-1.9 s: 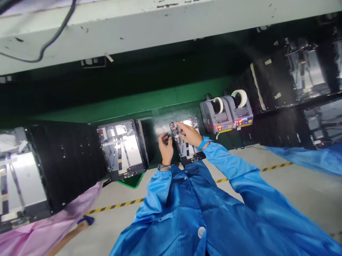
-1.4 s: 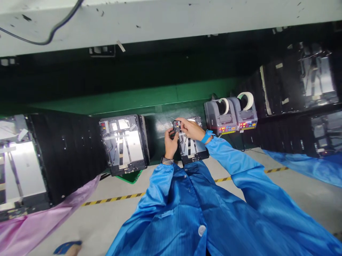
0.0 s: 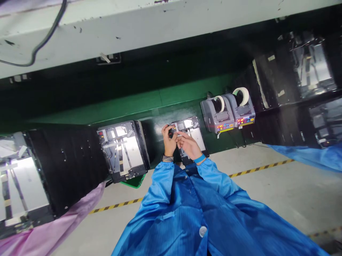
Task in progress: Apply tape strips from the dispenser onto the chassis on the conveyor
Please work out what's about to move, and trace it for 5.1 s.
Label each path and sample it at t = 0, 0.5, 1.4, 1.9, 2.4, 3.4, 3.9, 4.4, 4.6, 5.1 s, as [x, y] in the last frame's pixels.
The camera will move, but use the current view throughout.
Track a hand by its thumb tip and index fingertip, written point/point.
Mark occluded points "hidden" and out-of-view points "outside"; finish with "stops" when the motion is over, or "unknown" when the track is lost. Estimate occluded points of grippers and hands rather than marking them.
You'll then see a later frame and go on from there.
silver and black tablet chassis: [189, 139] [189, 139] [187, 140] [189, 143] [118, 153] hidden hidden [73, 89] stops
stack of tablet chassis: [123, 150] [123, 150] [123, 150] [123, 150] [123, 150] hidden hidden [85, 95] stops
small white tape strip: [176, 132] [176, 132] [183, 131] hidden hidden hidden hidden hidden hidden hidden
left hand: [176, 133]/[175, 129] [176, 132]/[177, 128] [178, 129]/[177, 127] [184, 151]/[172, 141] [109, 159]/[100, 154] unknown
right hand: [183, 138]/[178, 132] [185, 135]/[177, 133] [191, 137]/[184, 132] [198, 152]/[204, 139] [143, 176]/[143, 158] [223, 140]/[224, 139] [228, 146]/[228, 145] [221, 134]/[222, 132] [222, 138]/[221, 136] [219, 145]/[218, 145]

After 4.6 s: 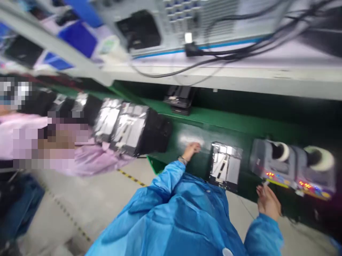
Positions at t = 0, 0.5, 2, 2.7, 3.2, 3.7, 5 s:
silver and black tablet chassis: [225, 166] [225, 166] [225, 163] [226, 162] [224, 163] [225, 162] [233, 165]
small white tape strip: [266, 184] [260, 185] [219, 153] [223, 155] [223, 156] [223, 156] hidden
left hand: [197, 141]/[200, 144] [209, 155]/[210, 155] [214, 154]/[213, 152] [223, 172]/[226, 161] [226, 177]/[229, 166] [226, 177]/[229, 164] [226, 163]/[225, 151]
right hand: [263, 186]/[263, 184] [259, 190]/[257, 189] [223, 157]/[222, 158] [229, 158]/[229, 160] [230, 158]/[229, 159] [228, 156]/[233, 159] [295, 193]/[303, 200]

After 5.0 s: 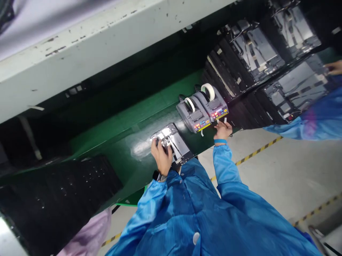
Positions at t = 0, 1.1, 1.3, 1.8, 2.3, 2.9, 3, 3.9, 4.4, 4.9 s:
small white tape strip: [218, 121] [165, 121] [164, 123] [163, 123] [163, 123] [161, 118] [160, 117] [169, 117] hidden hidden
left hand: [170, 146]/[162, 138] [171, 131]/[168, 125] [171, 131]/[168, 125] [171, 131]/[168, 125] [171, 131]/[168, 125] [170, 131]/[168, 125] [170, 130]/[168, 125] [173, 131]/[169, 125] [151, 143]/[147, 138] [160, 145]/[155, 140]
right hand: [220, 122]/[225, 123] [177, 128]/[168, 121] [177, 130]/[166, 123] [176, 130]/[166, 123] [175, 130]/[166, 123] [173, 132]/[164, 118] [172, 132]/[163, 118] [174, 129]/[173, 116] [163, 142]/[156, 132] [161, 140]/[151, 134]

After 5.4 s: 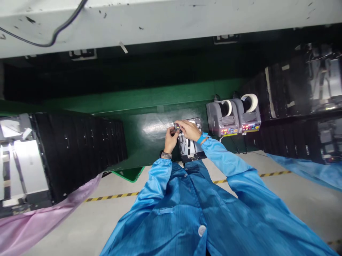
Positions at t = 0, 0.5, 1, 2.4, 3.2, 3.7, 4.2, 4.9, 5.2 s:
silver and black tablet chassis: [190, 140] [190, 139] [189, 139] [188, 139] [188, 139] [189, 140] [144, 140] stops
small white tape strip: hidden hidden [180, 131] [180, 129] [188, 130] hidden hidden hidden hidden
left hand: [179, 130]/[175, 128] [178, 130]/[174, 128] [178, 131]/[175, 125] [178, 130]/[180, 128] [180, 129]/[179, 127] [184, 144]/[176, 136] [132, 141]/[132, 138] [175, 135]/[173, 131] [178, 135]/[177, 129]
right hand: [182, 128]/[174, 122] [182, 129]/[177, 120] [184, 136]/[181, 131] [186, 132]/[182, 132] [196, 136]/[192, 129] [201, 147]/[203, 140] [152, 154]/[152, 145] [222, 138]/[222, 136] [225, 142]/[224, 141]

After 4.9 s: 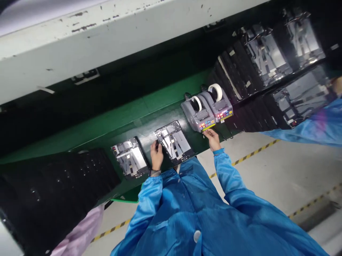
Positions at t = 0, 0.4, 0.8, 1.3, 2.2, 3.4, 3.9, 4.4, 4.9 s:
small white tape strip: [204, 134] [207, 132] [165, 141] [164, 140] [164, 140] [169, 138] stops
left hand: [160, 144]/[158, 140] [163, 143]/[161, 137] [161, 142]/[161, 137] [161, 142]/[161, 137] [164, 141]/[161, 137] [181, 151]/[176, 140] [183, 151]/[176, 140] stops
right hand: [204, 132]/[205, 130] [208, 134]/[208, 134] [168, 141]/[168, 142] [168, 138]/[167, 140] [167, 139]/[168, 140] [174, 135]/[174, 137] stops

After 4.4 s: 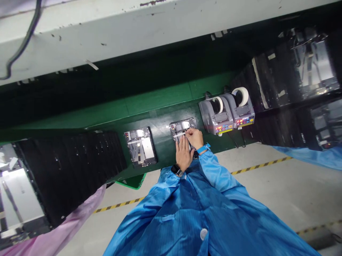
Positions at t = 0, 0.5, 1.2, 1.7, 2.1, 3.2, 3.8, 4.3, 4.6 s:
right hand: [187, 132]/[186, 134] [187, 132]/[186, 133] [187, 133]/[185, 135] [186, 136]/[185, 138] [187, 135]/[186, 137] [187, 132]/[186, 135] [186, 132]/[187, 134] [179, 134]/[187, 135] [183, 133]/[190, 135]

